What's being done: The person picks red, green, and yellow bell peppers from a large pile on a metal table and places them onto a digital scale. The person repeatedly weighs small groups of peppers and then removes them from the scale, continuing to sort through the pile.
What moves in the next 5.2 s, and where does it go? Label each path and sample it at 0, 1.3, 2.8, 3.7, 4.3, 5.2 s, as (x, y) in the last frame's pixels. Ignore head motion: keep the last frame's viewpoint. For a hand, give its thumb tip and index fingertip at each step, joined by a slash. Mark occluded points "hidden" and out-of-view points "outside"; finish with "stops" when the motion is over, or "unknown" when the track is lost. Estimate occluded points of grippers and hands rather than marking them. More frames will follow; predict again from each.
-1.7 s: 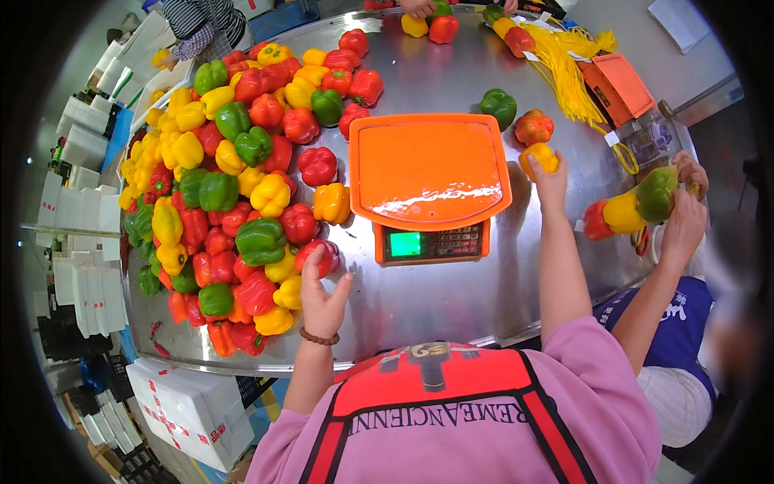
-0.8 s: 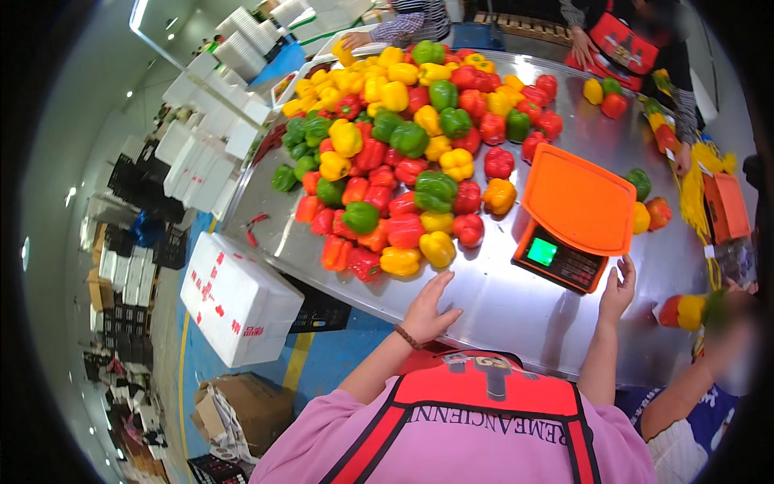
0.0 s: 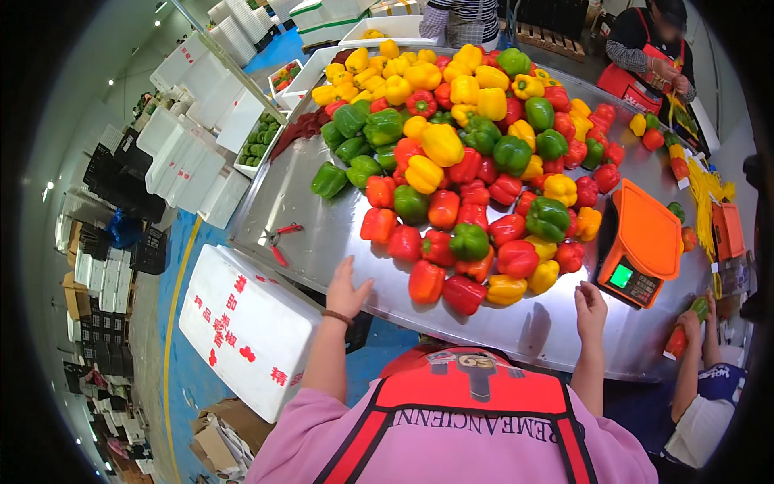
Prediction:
smooth green bell pepper: hidden (333, 152) (422, 216) (516, 196) (517, 200) (614, 247)
blocky yellow bell pepper: hidden hidden hidden (447, 147) (494, 202) (494, 202)
deep red bell pepper: hidden (380, 103) (380, 103) (380, 103) (384, 114) (349, 102)
left hand: (374, 283)/(357, 260) (315, 141)/(308, 129) (392, 166)/(403, 130) (431, 133)/(435, 99) (392, 112)/(372, 104) (338, 111)/(345, 108)
right hand: (581, 292)/(583, 283) (541, 300)/(550, 294) (396, 203)/(423, 160) (537, 206)/(519, 196) (547, 220)/(525, 208) (618, 262)/(623, 253)

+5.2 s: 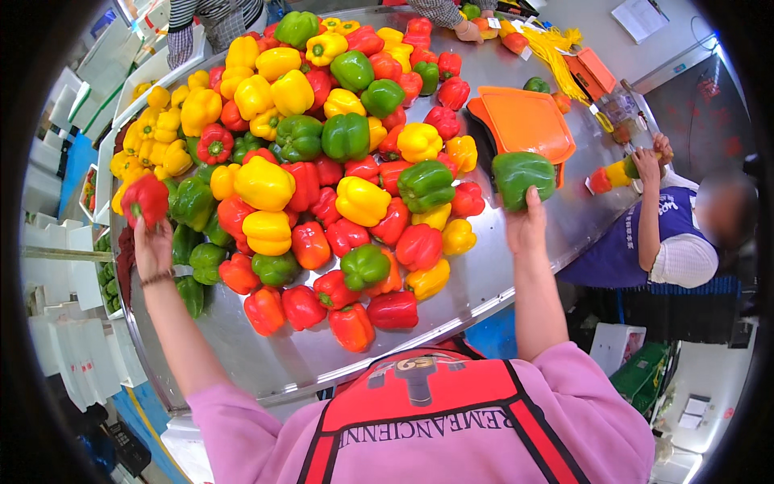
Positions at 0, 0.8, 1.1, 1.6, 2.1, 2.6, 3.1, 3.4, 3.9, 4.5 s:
smooth green bell pepper: (524, 179) (598, 132) stops
blocky yellow bell pepper: (362, 201) (362, 201) (362, 201) (362, 201) (347, 200) (576, 229) (572, 145) (585, 141) stops
deep red bell pepper: (145, 201) (559, 243) (566, 199) (531, 126) (562, 120) stops
left hand: (142, 218)/(147, 205) (510, 259)/(506, 235) (480, 244)/(476, 233) (382, 242)/(350, 228) (347, 198)/(312, 184) (543, 256)/(540, 206) (495, 240)/(491, 239) (492, 264)/(485, 266) (470, 273)/(460, 262) (464, 286)/(435, 258)
right hand: (532, 187)/(525, 169) (542, 256)/(509, 202) (530, 218)/(528, 164) (510, 140)/(515, 106) (517, 232)/(510, 209) (558, 244)/(531, 198) (533, 158)/(550, 128) (568, 161)/(578, 142) (566, 203)/(562, 195) (527, 168)/(525, 153)

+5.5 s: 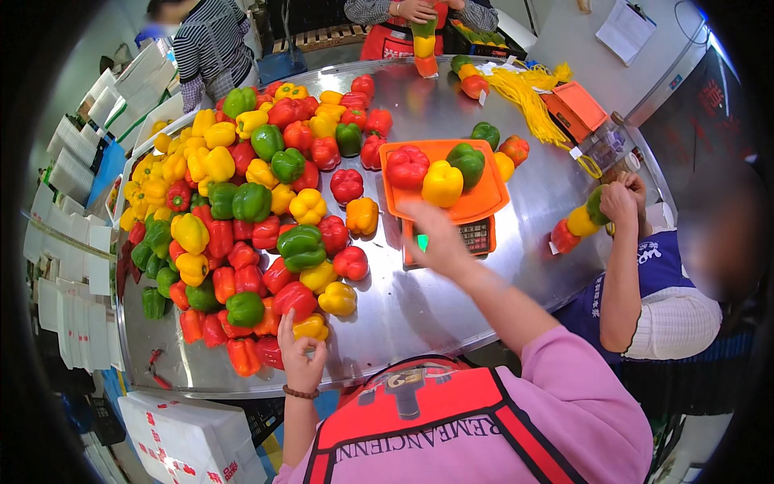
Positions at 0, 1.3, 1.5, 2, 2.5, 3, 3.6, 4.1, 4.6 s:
blocky yellow bell pepper: (441, 184) (441, 184) (441, 184) (441, 184) (441, 184) (441, 184) (432, 189) (350, 244) (344, 286)
left hand: (324, 344)/(312, 324) (301, 313)/(261, 282) (324, 318)/(291, 290) (325, 351)/(294, 329) (319, 338)/(298, 312) (321, 326)/(304, 299) (314, 315)/(297, 289) (358, 269)/(337, 225) (352, 284)/(342, 252)
right hand: (405, 240)/(398, 209) (419, 329)/(420, 323) (431, 318)/(428, 299) (400, 293)/(398, 267) (444, 247)/(448, 233) (414, 177)/(415, 143) (445, 206)/(449, 167) (382, 259)/(392, 209) (369, 295)/(372, 250)

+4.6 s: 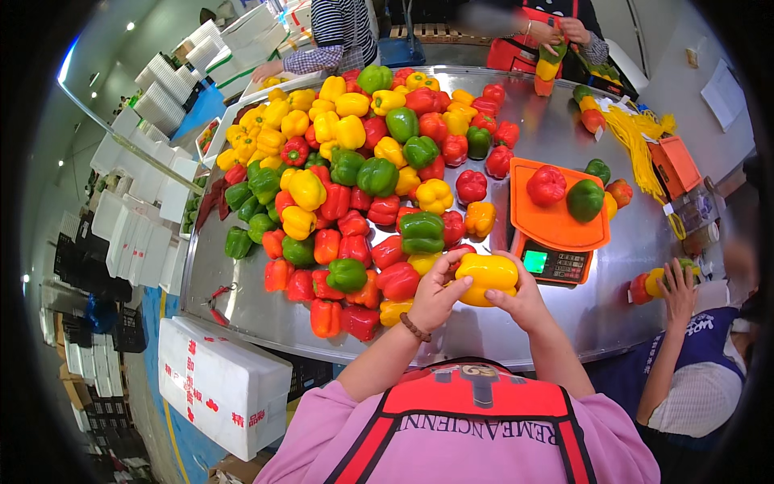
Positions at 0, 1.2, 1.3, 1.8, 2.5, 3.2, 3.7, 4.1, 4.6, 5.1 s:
blocky yellow bell pepper: (486, 280) (488, 300) (488, 300) (488, 301) (490, 301) (486, 302) (480, 298) (491, 296) stops
lobed yellow bell pepper: hidden (320, 124) (323, 124) (324, 157) (376, 230) stops
round yellow bell pepper: hidden hidden hidden hidden (289, 125) (273, 120) (540, 212) (559, 220) stops
left hand: (470, 279)/(467, 248) (326, 126)/(304, 122) (328, 128)/(306, 122) (321, 164)/(320, 141) (297, 134)/(279, 117) (278, 123)/(257, 119) (536, 228)/(529, 186) (525, 226)/(504, 199) (451, 253)/(429, 231) (530, 239)/(516, 178)
right hand: (486, 293)/(494, 253) (492, 314)/(482, 290) (493, 315)/(482, 290) (492, 317)/(482, 290) (496, 320)/(485, 293) (491, 319)/(479, 293) (482, 309)/(475, 285) (502, 337)/(508, 309) (552, 329)/(556, 313) (587, 227)/(603, 210)

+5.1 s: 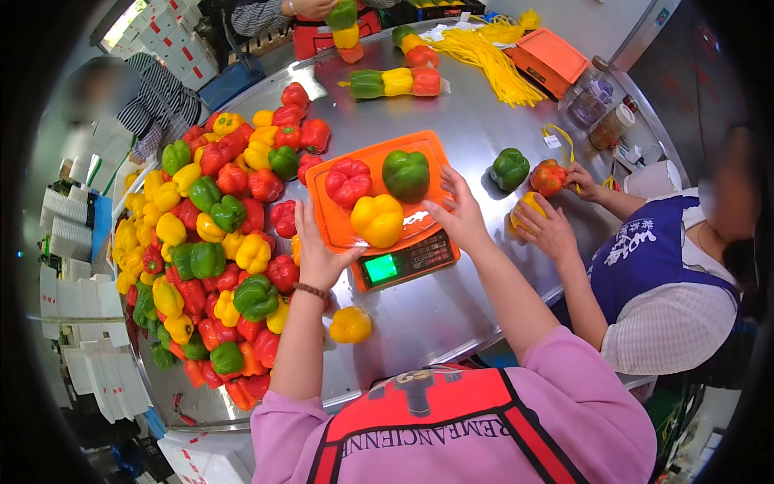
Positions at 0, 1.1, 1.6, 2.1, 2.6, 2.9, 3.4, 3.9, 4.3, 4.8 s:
smooth green bell pepper: (406, 175) (433, 176) (521, 265) (528, 250) stops
blocky yellow bell pepper: (351, 325) (351, 325) (351, 325) (351, 325) (355, 335) (390, 360) stops
deep red bell pepper: (347, 183) (382, 191) (483, 267) (494, 249) stops
round yellow bell pepper: (377, 220) (416, 229) (498, 301) (509, 285) stops
orange-red bell pepper: (269, 348) (269, 348) (269, 348) (269, 348) (269, 348) (269, 348) (266, 344) (293, 339) (375, 220) (381, 213)
left hand: (361, 251)/(308, 199) (406, 256)/(378, 191) (485, 319)/(484, 268) (459, 343)/(460, 323) (356, 377)/(347, 369) (325, 385)/(314, 379) (291, 344)/(264, 322) (263, 345)/(285, 313) (275, 335)/(264, 322) (275, 307)/(246, 275)
right hand: (425, 205)/(444, 170) (423, 193)/(452, 161) (518, 272)/(539, 256) (493, 303)/(507, 278) (369, 349)/(344, 329) (405, 374)/(379, 358) (394, 352)/(382, 327) (342, 361)/(317, 331) (375, 246)/(374, 189) (389, 224)/(396, 178)

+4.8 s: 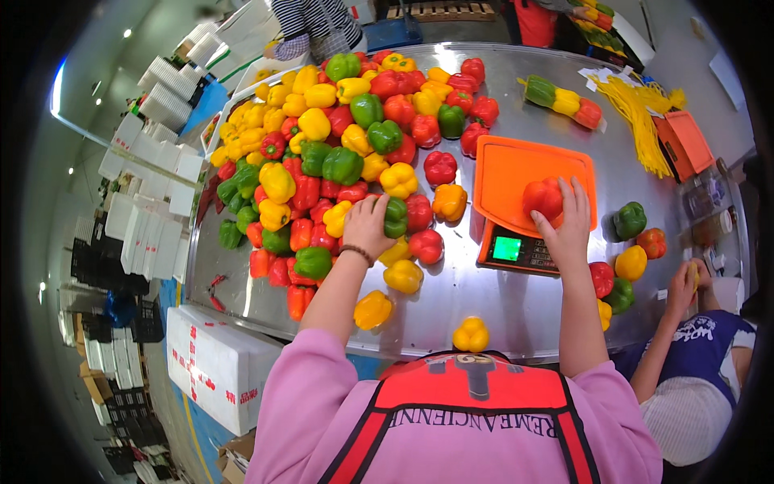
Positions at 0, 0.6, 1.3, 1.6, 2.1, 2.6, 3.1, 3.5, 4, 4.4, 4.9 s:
orange-red bell pepper: (544, 200) (552, 198) (555, 199) (555, 199) (555, 199) (555, 199) (555, 199) (555, 199) (556, 186) (566, 184) (566, 184)
ridged green bell pepper: (391, 217) (512, 177) (517, 176) (517, 176) (517, 176) (517, 176) (517, 176) (517, 176) (517, 176) (510, 169) (525, 169)
dark green bell pepper: (342, 166) (342, 166) (348, 168) (338, 189) (333, 187) stops
golden yellow bell pepper: (357, 139) (357, 139) (357, 139) (357, 139) (360, 140) (392, 172) (449, 271) (439, 273) stops
oblong yellow bell pepper: (373, 310) (373, 310) (373, 310) (373, 310) (373, 310) (373, 310) (373, 310) (379, 306) (380, 272) (378, 270) (375, 277)
left hand: (394, 237)/(386, 195) (518, 206)/(493, 158) (351, 180)/(345, 155) (331, 193)/(323, 175) (371, 154)/(351, 124) (382, 177)/(391, 152) (424, 289)/(411, 261) (380, 321)/(368, 290) (386, 289)/(366, 257) (389, 285)/(366, 254) (421, 325)/(396, 298)
right hand: (541, 213)/(565, 179) (544, 217)/(572, 184) (540, 274)/(548, 258) (544, 263)/(552, 249) (545, 273)/(553, 258) (508, 279)/(517, 257) (442, 291)/(446, 254) (441, 289)/(438, 255) (549, 200)/(567, 171) (504, 188)/(507, 149) (477, 341)/(463, 311)

